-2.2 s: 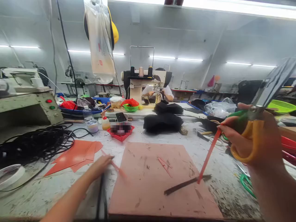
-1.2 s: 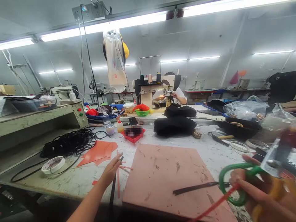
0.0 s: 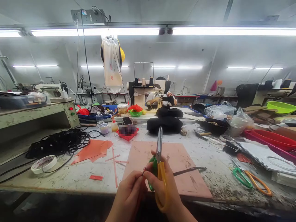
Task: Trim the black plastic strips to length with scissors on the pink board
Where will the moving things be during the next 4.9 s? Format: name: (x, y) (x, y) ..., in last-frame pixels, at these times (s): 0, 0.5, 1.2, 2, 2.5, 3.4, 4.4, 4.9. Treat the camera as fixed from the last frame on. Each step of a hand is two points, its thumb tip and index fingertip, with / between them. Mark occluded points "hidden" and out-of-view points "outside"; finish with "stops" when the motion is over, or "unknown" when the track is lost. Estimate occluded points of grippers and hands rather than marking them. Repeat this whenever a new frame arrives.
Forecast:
scissors with yellow and green handles: (159, 162) (162, 161) (185, 143) (204, 124) (201, 127) (158, 203) (157, 202) (152, 205)
long orange template strip: (142, 182) (143, 181) (153, 177) (162, 159) (159, 160) (157, 160) (156, 160) (159, 163)
long black plastic strip: (142, 176) (143, 175) (150, 172) (150, 175) (148, 173) (139, 184) (138, 186) (132, 189)
short black plastic strip: hidden hidden hidden hidden hidden (153, 157) (152, 158) (148, 162)
left hand: (145, 176)/(149, 181) (147, 175)/(150, 181) (146, 182)/(152, 177) (143, 184)/(147, 184) unknown
right hand: (147, 171)/(152, 153) (147, 170)/(154, 153) (169, 146)/(175, 134) (186, 125)/(195, 117) (185, 128)/(194, 119) (156, 210)/(154, 208) (152, 206)/(150, 208) (147, 209)/(145, 211)

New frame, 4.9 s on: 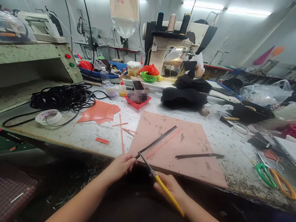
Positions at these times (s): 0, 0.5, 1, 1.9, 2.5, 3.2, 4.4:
scissors with yellow and green handles: (157, 179) (141, 164) (172, 169) (277, 145) (193, 150) (202, 151) outside
long orange template strip: (163, 145) (163, 145) (163, 145) (190, 152) (154, 169) (161, 156) (218, 152)
long black plastic strip: (136, 158) (114, 159) (115, 157) (127, 158) (159, 149) (173, 157) (204, 163)
left hand: (139, 159)/(136, 166) (116, 161)/(115, 166) (117, 161)/(117, 165) (128, 162)/(129, 165) (163, 154)/(162, 159) (176, 164)/(176, 164) (198, 165)/(199, 164)
right hand: (153, 184)/(148, 179) (152, 166)/(140, 155) (169, 161)/(166, 151) (240, 138)/(260, 132) (175, 160)/(181, 139) (181, 160)/(190, 138) outside

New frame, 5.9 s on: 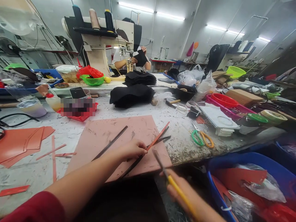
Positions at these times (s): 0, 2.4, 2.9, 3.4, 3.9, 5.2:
scissors with yellow and green handles: hidden (143, 180) outside outside outside (137, 98)
long orange template strip: (158, 136) hidden hidden hidden hidden (100, 145)
long black plastic strip: (132, 167) outside outside outside outside (68, 200)
short black plastic strip: (159, 137) (150, 151) stops
left hand: (146, 154)/(146, 154) outside outside/(17, 213) outside outside/(19, 219) (79, 191)/(84, 189)

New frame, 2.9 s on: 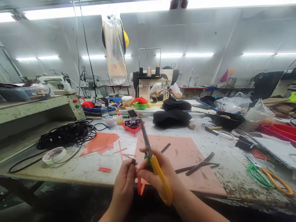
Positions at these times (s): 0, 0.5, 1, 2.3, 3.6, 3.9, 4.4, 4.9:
scissors with yellow and green handles: (152, 157) (150, 159) (159, 146) (193, 116) (167, 196) (166, 195) (162, 198) (146, 196)
long orange template strip: (140, 184) (133, 189) (137, 173) (167, 144) (160, 153) (159, 157) stops
long black plastic strip: (133, 162) (133, 170) (137, 169) (148, 175) (145, 179) (144, 177) (139, 180) (110, 178)
short black plastic strip: hidden hidden hidden hidden (161, 155) (158, 157) (155, 159) (155, 159)
left hand: (133, 163)/(136, 166) (134, 173)/(141, 170) (140, 175)/(143, 167) (152, 173)/(153, 174) (153, 170)/(153, 171) (147, 178)/(146, 183) (138, 181)/(138, 190) (114, 179)/(113, 188)
right hand: (140, 173)/(139, 152) (136, 174)/(141, 151) (145, 157)/(150, 138) (181, 120)/(187, 113) (164, 203)/(160, 201) (163, 201)/(159, 201) (159, 207)/(157, 203) (151, 190)/(144, 186)

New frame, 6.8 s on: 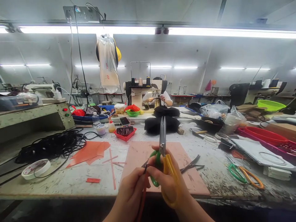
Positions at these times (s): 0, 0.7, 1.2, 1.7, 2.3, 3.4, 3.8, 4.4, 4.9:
scissors with yellow and green handles: (164, 157) (194, 129) (254, 119) (247, 129) (216, 186) (200, 207) (194, 206) (184, 185) (182, 186)
long orange template strip: (143, 194) (167, 154) (203, 146) (207, 150) (197, 152) (202, 150) (202, 158) (202, 158) (208, 167)
long black plastic strip: (145, 166) (162, 169) (186, 164) (179, 176) (175, 178) (178, 179) (178, 177) (150, 168) (130, 175)
short black plastic strip: hidden hidden hidden hidden (193, 159) (193, 161) (191, 167) stops
left hand: (145, 173)/(150, 183) (163, 172)/(166, 171) (186, 166)/(186, 170) (190, 171)/(186, 173) (190, 168)/(186, 171) (192, 170)/(189, 172) (183, 179)/(178, 183) (152, 170)/(150, 177) (132, 177)/(133, 183)
right hand: (149, 168)/(153, 150) (178, 134)/(184, 125) (228, 120)/(240, 114) (227, 131)/(236, 127) (213, 184)/(208, 180) (196, 208)/(190, 207) (191, 207)/(186, 208) (191, 187)/(180, 179) (184, 185)/(179, 185)

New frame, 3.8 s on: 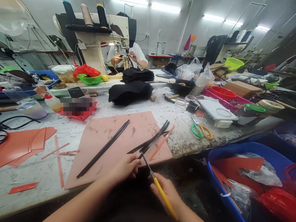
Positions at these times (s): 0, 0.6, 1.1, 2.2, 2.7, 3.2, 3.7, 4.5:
scissors with yellow and green handles: (154, 179) (146, 163) (144, 165) (58, 181) (66, 179) (93, 144) (133, 96) (139, 137)
long orange template strip: (162, 142) (162, 142) (167, 155) hidden hidden hidden hidden (73, 165)
long black plastic strip: (139, 158) (100, 163) (57, 191) (27, 209) (39, 204) (57, 197) (50, 208) (84, 186)
left hand: (143, 160)/(138, 165) (100, 167)/(103, 171) (56, 197)/(68, 197) (31, 215)/(59, 196) (42, 212)/(64, 195) (56, 212)/(80, 192) (63, 206)/(81, 197) (96, 173)/(98, 173)
right hand: (150, 185)/(147, 181) (152, 163)/(142, 158) (146, 163)/(141, 164) (24, 216)/(42, 178) (36, 210)/(50, 174) (71, 158)/(80, 136) (107, 110)/(119, 88) (130, 143)/(133, 135)

